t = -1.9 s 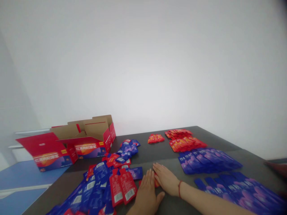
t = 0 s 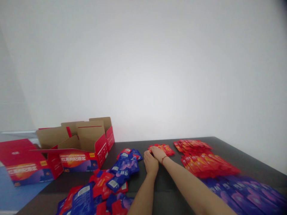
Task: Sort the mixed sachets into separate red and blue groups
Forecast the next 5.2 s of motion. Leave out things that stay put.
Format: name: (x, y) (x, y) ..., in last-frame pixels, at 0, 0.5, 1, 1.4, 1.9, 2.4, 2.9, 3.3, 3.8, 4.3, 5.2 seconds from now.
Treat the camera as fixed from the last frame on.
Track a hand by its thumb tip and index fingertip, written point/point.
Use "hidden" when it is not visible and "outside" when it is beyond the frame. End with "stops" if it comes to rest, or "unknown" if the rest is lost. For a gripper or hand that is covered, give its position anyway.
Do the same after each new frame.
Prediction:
bunch of red and blue sachets: (126, 165) (126, 165) (126, 165) (124, 160) (128, 164) (128, 172) (113, 200) (118, 196) (118, 196) (118, 196) hidden
left hand: (152, 155)/(151, 152) (157, 157)/(155, 152) (156, 158)/(153, 150) (143, 156)/(141, 150) (133, 157)/(129, 153) (125, 161)/(125, 151) outside outside outside outside outside
right hand: (148, 155)/(147, 150) (158, 155)/(160, 148) (157, 158)/(160, 149) (142, 154)/(139, 152) (131, 160)/(134, 155) (132, 169)/(137, 153) outside/(119, 197) outside outside outside unknown

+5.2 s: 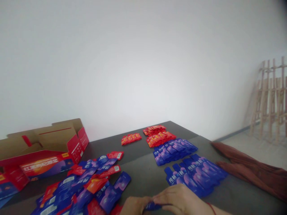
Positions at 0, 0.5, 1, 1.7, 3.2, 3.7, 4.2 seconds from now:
blue sachet: (153, 206) (167, 197) (195, 177) hidden hidden hidden hidden
red sachet: (117, 210) hidden hidden outside (133, 193) (132, 191) (176, 177)
right hand: (160, 212)/(150, 206) (180, 198)/(167, 192) (196, 185)/(186, 175) (178, 191)/(170, 176) (136, 197)/(134, 192) (139, 191)/(137, 198) (189, 185)/(177, 177)

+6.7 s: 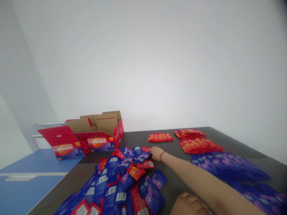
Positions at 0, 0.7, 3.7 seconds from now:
red sachet: (148, 150) (163, 170) (204, 188)
right hand: (151, 157)/(150, 153) (168, 164)/(165, 166) (199, 170)/(193, 174)

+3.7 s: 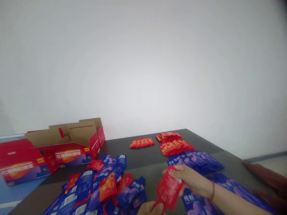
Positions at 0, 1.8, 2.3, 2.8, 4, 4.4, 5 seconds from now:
red sachet: (170, 188) (147, 142) (151, 141) stops
blue sachet: (130, 193) (130, 193) (129, 199) (134, 178) (149, 214) (206, 204) (205, 207)
right hand: (168, 171)/(165, 175) (145, 147)/(146, 142) (136, 203)/(126, 187) (132, 186)/(128, 187) outside (208, 208)/(192, 194) outside/(199, 203)

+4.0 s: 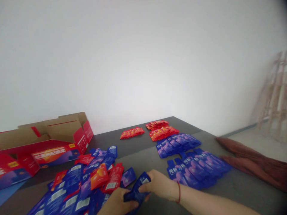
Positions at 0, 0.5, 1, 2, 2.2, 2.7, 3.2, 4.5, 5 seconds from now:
blue sachet: (139, 190) (186, 173) (185, 175) hidden hidden hidden hidden hidden hidden
blue sachet: (128, 177) (128, 177) (128, 177) (128, 177) (128, 177) (128, 177) (128, 176) (170, 169) (205, 163)
left hand: (138, 207)/(138, 208) (158, 201)/(165, 186) (188, 202)/(187, 187) (197, 202)/(189, 173) (200, 197)/(192, 170) (169, 189)/(169, 168) (124, 180)/(128, 169) unknown
right hand: (138, 193)/(139, 193) (188, 175)/(175, 167) (194, 198)/(181, 173) unknown

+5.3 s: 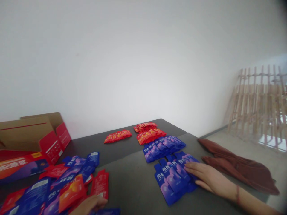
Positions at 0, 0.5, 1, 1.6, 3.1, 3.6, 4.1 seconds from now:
blue sachet: (109, 214) (116, 213) outside outside (131, 208) (181, 167) (181, 173)
right hand: (196, 183)/(185, 171) (160, 196)/(150, 182) (121, 192)/(127, 196) (131, 193)/(127, 195) (128, 211)/(128, 208) (186, 172)/(174, 166) (187, 193)/(176, 176)

